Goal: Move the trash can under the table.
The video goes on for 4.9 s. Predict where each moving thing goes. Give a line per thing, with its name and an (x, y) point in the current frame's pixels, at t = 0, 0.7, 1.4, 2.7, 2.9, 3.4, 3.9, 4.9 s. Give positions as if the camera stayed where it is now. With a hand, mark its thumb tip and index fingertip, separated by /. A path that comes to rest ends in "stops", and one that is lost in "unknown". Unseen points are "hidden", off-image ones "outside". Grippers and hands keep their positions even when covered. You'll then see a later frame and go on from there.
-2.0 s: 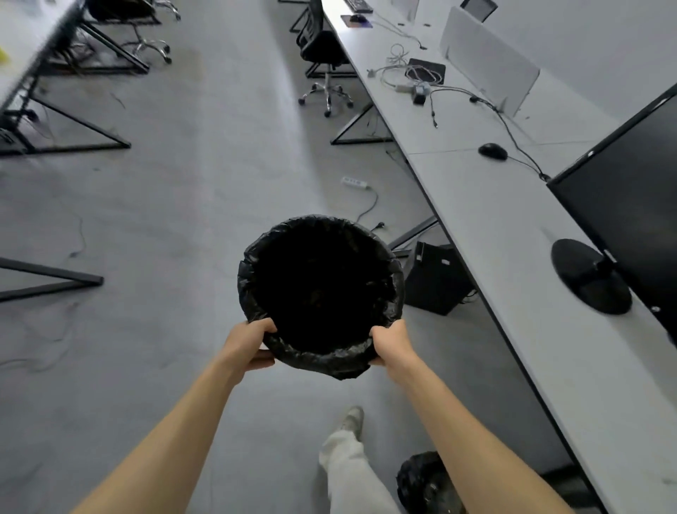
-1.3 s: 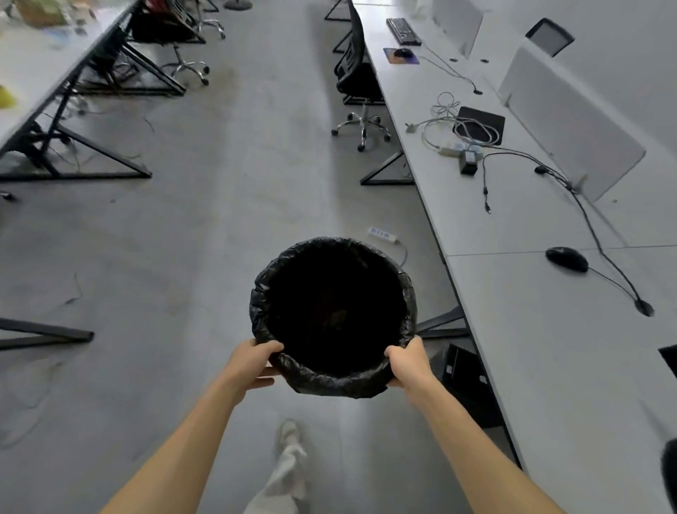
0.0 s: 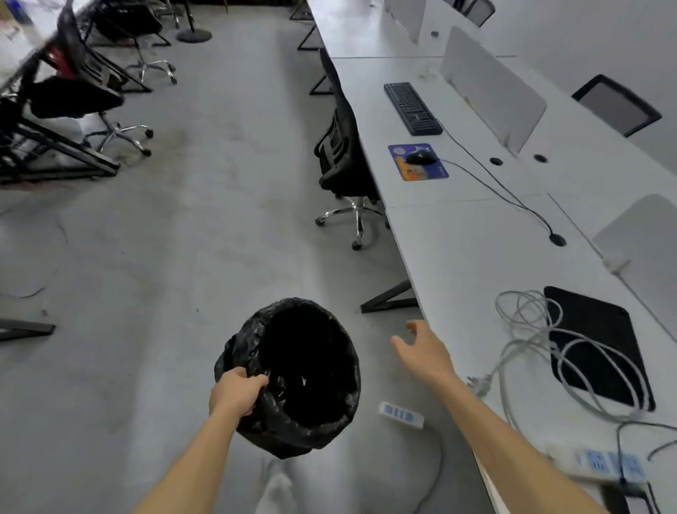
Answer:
teal trash can with black liner: (293, 374) (332, 292) (343, 297) (345, 288) stops
left hand: (265, 378)/(247, 388) (315, 279)/(308, 281) (334, 295)/(327, 302) outside outside unknown
right hand: (394, 336)/(407, 322) (384, 216)/(393, 194) (385, 220)/(392, 195) outside outside unknown

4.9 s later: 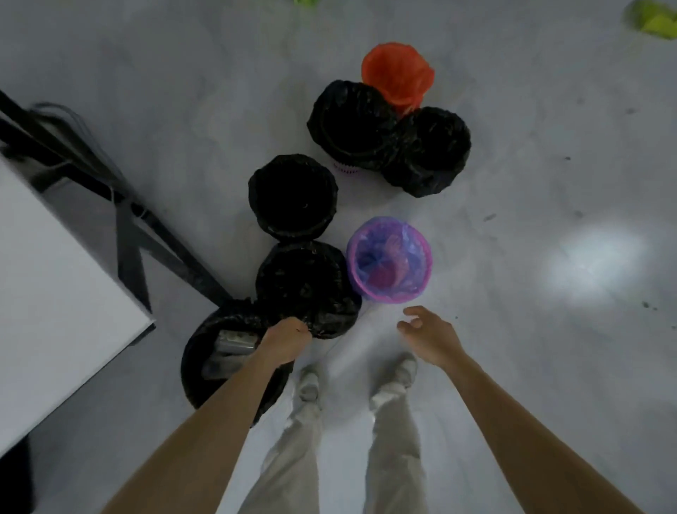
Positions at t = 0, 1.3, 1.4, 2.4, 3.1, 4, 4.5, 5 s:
black-lined trash can with a clear plastic cup: (308, 286) (350, 250) (339, 234) hidden hidden hidden hidden hidden
pink trash can with blue-purple liner: (389, 260) (445, 171) (444, 141) hidden hidden hidden hidden hidden
left hand: (305, 335)/(302, 339) (348, 265)/(347, 271) (338, 259)/(335, 268) unknown
right hand: (401, 325)/(402, 314) (470, 214)/(468, 202) (484, 190)/(480, 177) unknown

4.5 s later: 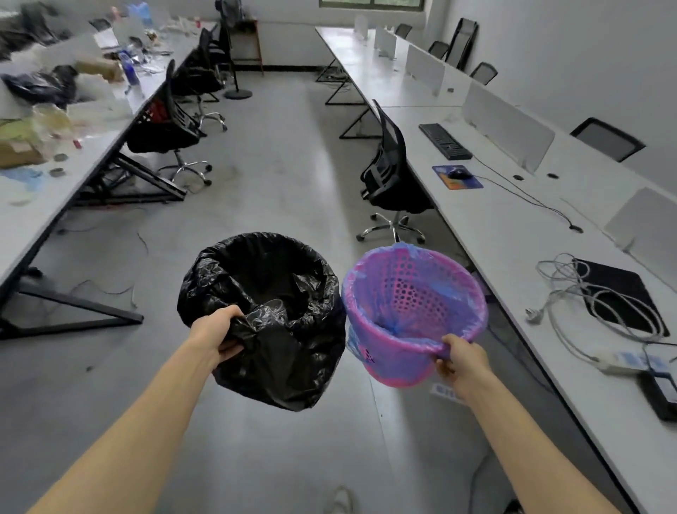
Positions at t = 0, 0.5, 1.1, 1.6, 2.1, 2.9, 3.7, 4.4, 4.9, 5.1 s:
black-lined trash can with a clear plastic cup: (264, 315) (242, 199) (257, 129) (267, 92) (277, 69) (286, 63) (297, 72) (298, 107) (299, 81) (296, 52)
pink trash can with blue-purple liner: (414, 312) (349, 201) (330, 148) (327, 102) (333, 80) (327, 71) (327, 90) (334, 124) (324, 97) (324, 97)
left hand: (245, 312)/(237, 316) (233, 195)/(229, 198) (251, 123)/(247, 128) (261, 88)/(258, 91) (272, 69)/(270, 72) (283, 64)/(282, 63) (295, 72)/(294, 73) (295, 106)/(294, 108) (295, 80)/(295, 81) (290, 52)/(290, 54)
right hand: (440, 342)/(442, 341) (361, 202)/(363, 205) (334, 142)/(337, 146) (331, 98)/(332, 97) (333, 76)/(334, 76) (331, 66)/(331, 65) (331, 85)/(330, 87) (330, 123)/(334, 126) (315, 89)/(316, 88) (308, 55)/(311, 60)

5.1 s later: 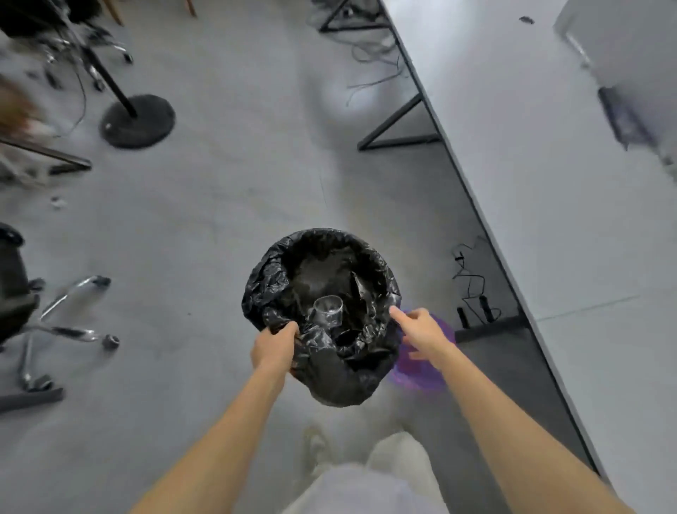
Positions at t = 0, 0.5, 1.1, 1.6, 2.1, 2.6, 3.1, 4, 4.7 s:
black-lined trash can with a clear plastic cup: (324, 313) (310, 166) (262, 16) outside outside outside outside outside outside
left hand: (295, 331)/(293, 336) (270, 183)/(269, 178) outside outside outside outside outside outside outside
right hand: (388, 307)/(398, 323) (362, 173)/(372, 171) (309, 8)/(314, 12) outside outside outside outside outside outside

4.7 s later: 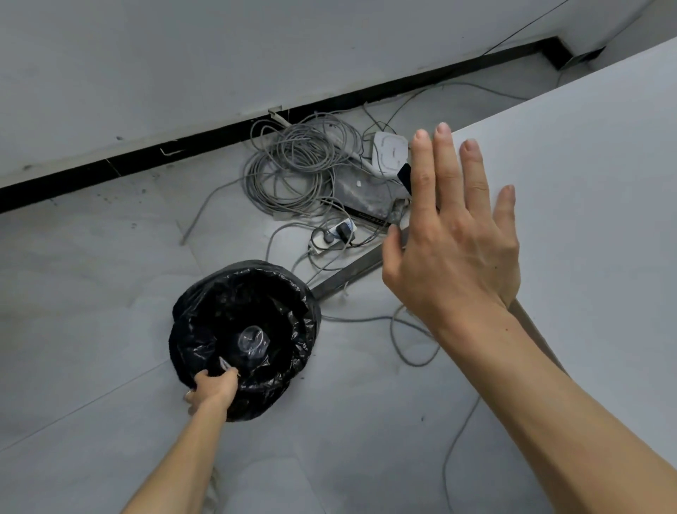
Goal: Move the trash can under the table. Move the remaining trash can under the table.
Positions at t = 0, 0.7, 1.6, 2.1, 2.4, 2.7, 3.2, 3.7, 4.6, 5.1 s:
black-lined trash can with a clear plastic cup: (245, 337) (267, 333) (267, 333) hidden hidden hidden hidden hidden hidden hidden
left hand: (236, 368)/(209, 375) (254, 321)/(252, 316) unknown
right hand: (404, 225)/(434, 137) (424, 241)/(426, 133) unknown

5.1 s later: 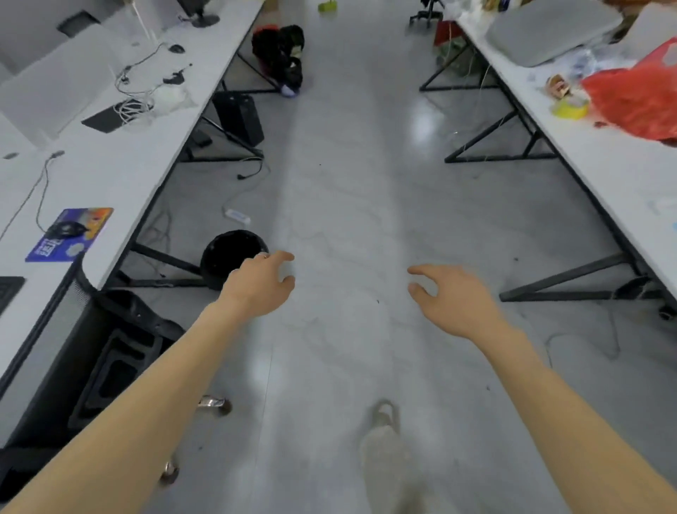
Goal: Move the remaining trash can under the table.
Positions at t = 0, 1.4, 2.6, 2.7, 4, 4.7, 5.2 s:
left hand: (289, 276)/(291, 253) (317, 19)/(315, 18) outside outside outside (270, 36)/(273, 42) (262, 36)/(263, 40)
right hand: (411, 281)/(408, 268) (362, 8)/(360, 10) outside outside outside (269, 27)/(271, 32) (264, 31)/(265, 35)

